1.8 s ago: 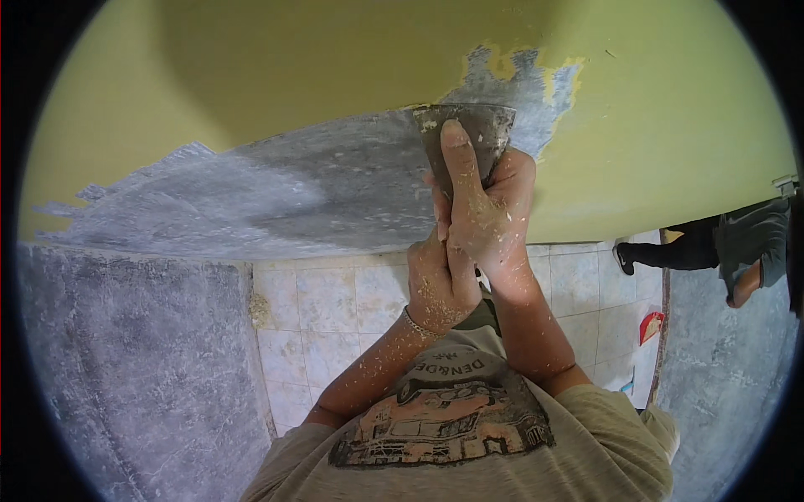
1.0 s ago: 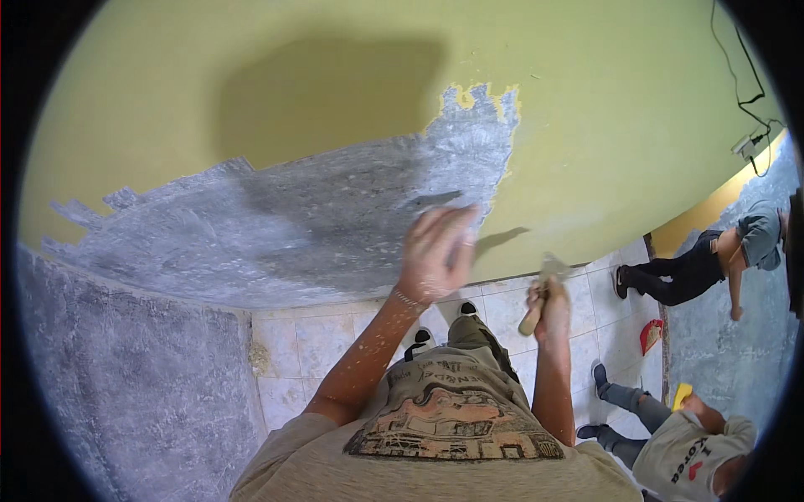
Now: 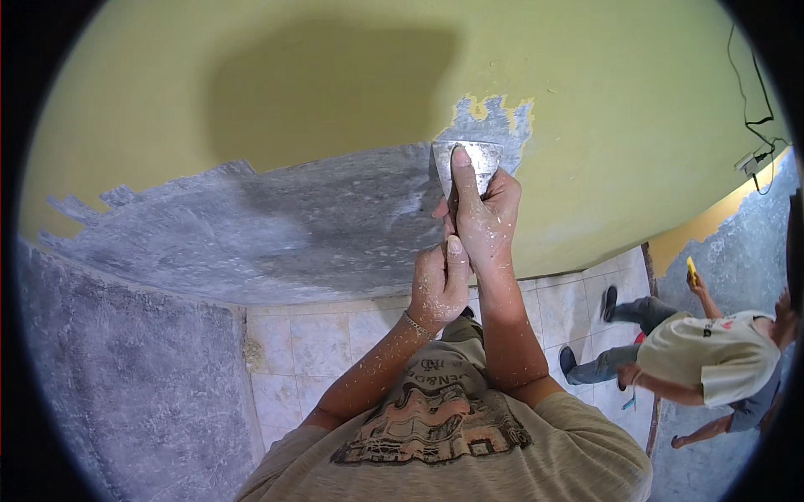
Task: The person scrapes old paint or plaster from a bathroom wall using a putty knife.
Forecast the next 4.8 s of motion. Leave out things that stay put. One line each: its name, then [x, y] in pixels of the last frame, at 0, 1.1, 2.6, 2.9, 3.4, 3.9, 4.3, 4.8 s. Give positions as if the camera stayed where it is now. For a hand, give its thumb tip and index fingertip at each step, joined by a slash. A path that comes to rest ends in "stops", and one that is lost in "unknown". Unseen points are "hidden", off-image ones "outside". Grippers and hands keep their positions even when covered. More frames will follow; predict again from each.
metal putty knife with wooden handle: [465, 178] [466, 172] [468, 145] [472, 151] [476, 161] [476, 154] [474, 158] [476, 163]
left hand: [460, 241]/[463, 265] [463, 245]/[468, 256] [463, 228]/[463, 243] [466, 235]/[464, 247] [470, 243]/[473, 253] [471, 237]/[474, 246] [466, 238]/[470, 249] [473, 243]/[475, 253]
right hand: [456, 152]/[450, 185] [454, 141]/[452, 187] [463, 110]/[451, 159] [463, 114]/[456, 166] [469, 125]/[464, 185] [469, 115]/[460, 171] [469, 118]/[458, 174] [471, 127]/[464, 183]

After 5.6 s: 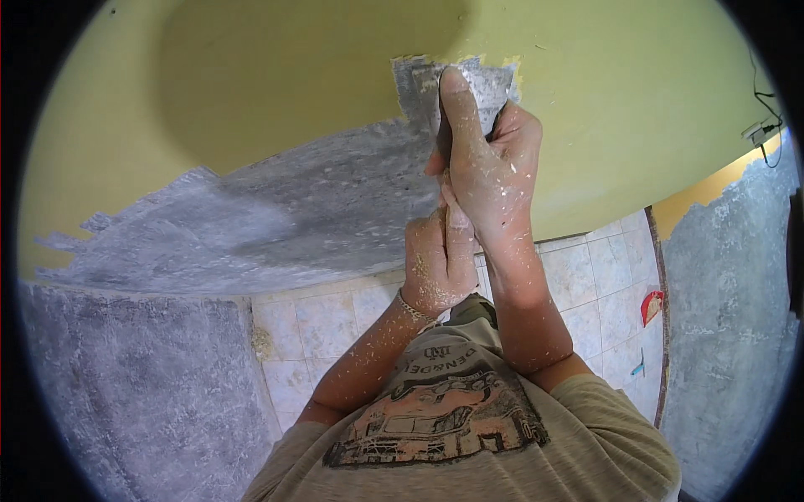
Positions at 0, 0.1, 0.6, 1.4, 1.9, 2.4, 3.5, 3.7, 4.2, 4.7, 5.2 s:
metal putty knife with wooden handle: [465, 120] [465, 114] [459, 124] [468, 123] [474, 156] [465, 185] [482, 138] [489, 139] [493, 138] [480, 136] [478, 124]
left hand: [463, 209]/[467, 222] [462, 211]/[465, 223] [456, 215]/[461, 218] [472, 208]/[476, 225] [472, 230]/[473, 247] [459, 246]/[468, 262] [489, 227]/[489, 240] [490, 228]/[491, 239] [491, 226]/[492, 230] [482, 224]/[484, 236] [478, 217]/[480, 230]
right hand: [446, 76]/[444, 140] [446, 80]/[444, 144] [440, 83]/[443, 151] [463, 75]/[453, 138] [469, 123]/[461, 175] [456, 148]/[447, 179] [473, 98]/[470, 161] [478, 99]/[475, 163] [482, 90]/[479, 151] [470, 85]/[467, 147] [467, 72]/[461, 135]

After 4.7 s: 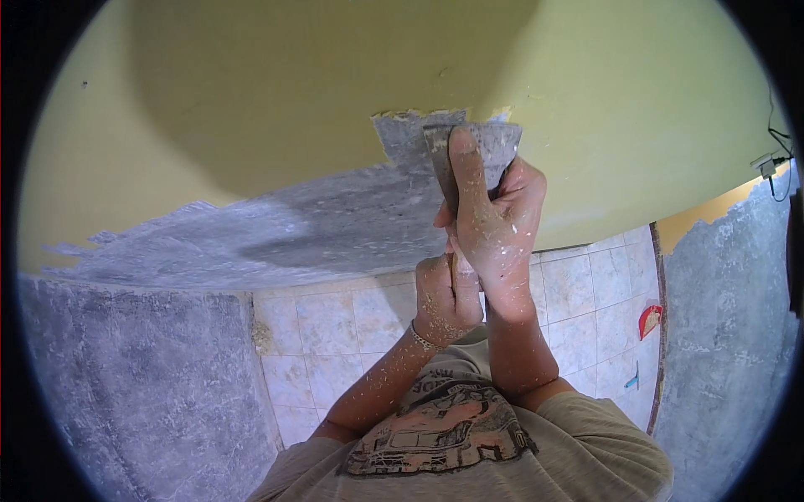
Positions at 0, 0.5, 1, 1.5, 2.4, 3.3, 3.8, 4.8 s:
metal putty knife with wooden handle: [471, 173] [469, 162] [482, 164] [483, 165] [497, 161] [509, 177] [515, 176] [497, 157]
left hand: [469, 258]/[474, 265] [465, 253]/[469, 261] [476, 255]/[481, 269] [480, 251]/[482, 266] [493, 246]/[493, 264] [506, 253]/[510, 265] [508, 258]/[509, 255] [491, 244]/[492, 266]
right hand: [460, 126]/[455, 190] [457, 115]/[449, 179] [469, 124]/[461, 185] [476, 116]/[468, 179] [487, 127]/[480, 184] [504, 142]/[498, 196] [508, 138]/[503, 190] [492, 116]/[483, 176]

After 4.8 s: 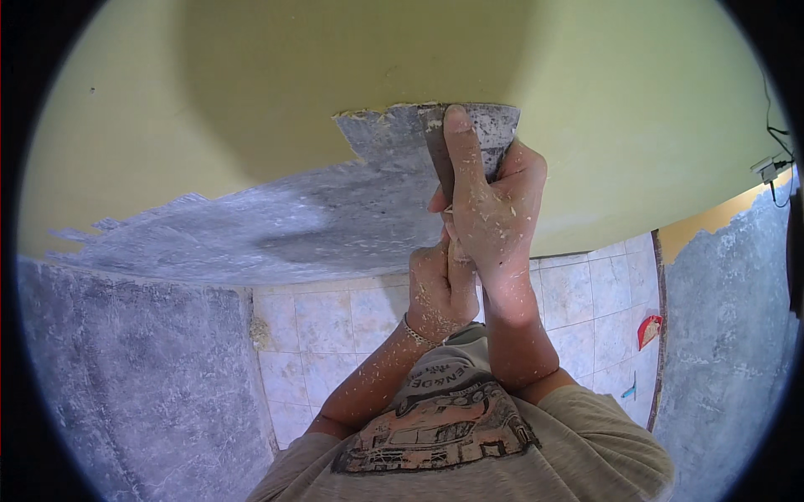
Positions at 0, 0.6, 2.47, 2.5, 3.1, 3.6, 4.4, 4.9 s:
metal putty knife with wooden handle: [467, 156] [480, 156] [480, 156] [480, 151] [512, 186] [519, 173] [298, 207] [424, 152]
left hand: [464, 243]/[468, 265] [477, 245]/[480, 264] [473, 242]/[477, 257] [471, 241]/[476, 257] [469, 293]/[469, 274] [345, 382]/[341, 383] [350, 329]/[354, 332] [419, 243]/[432, 262]
right hand: [455, 114]/[450, 174] [467, 121]/[459, 176] [472, 111]/[465, 170] [469, 112]/[463, 171] [512, 196]/[506, 215] [490, 191]/[506, 185] [319, 230]/[341, 218] [428, 144]/[400, 189]

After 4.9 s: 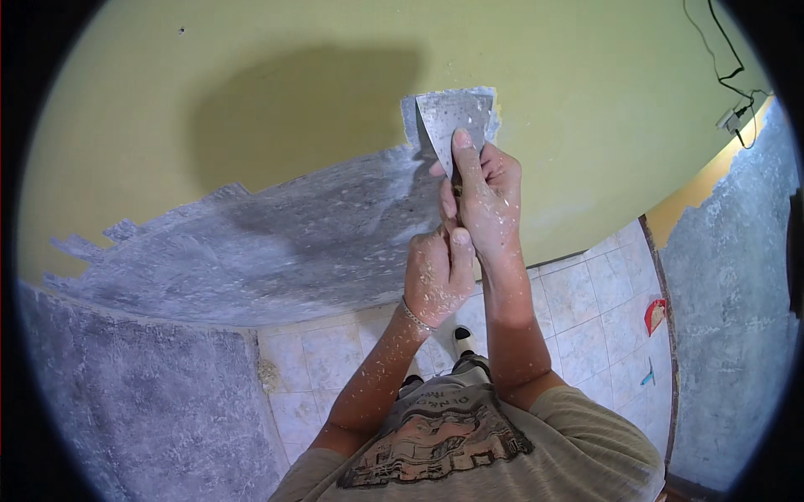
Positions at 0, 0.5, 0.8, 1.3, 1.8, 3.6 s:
metal putty knife with wooden handle: [456, 143] [464, 141] [471, 146] [486, 141] [496, 141] hidden
left hand: [459, 223]/[465, 247] [469, 228]/[467, 264] [479, 226]/[478, 262] [493, 222]/[489, 258] [508, 221]/[501, 254] [367, 382]/[362, 380]
right hand: [464, 132]/[441, 174] [468, 132]/[452, 181] [478, 127]/[464, 177] [489, 126]/[475, 176] [506, 121]/[493, 171] [514, 372]/[524, 360]

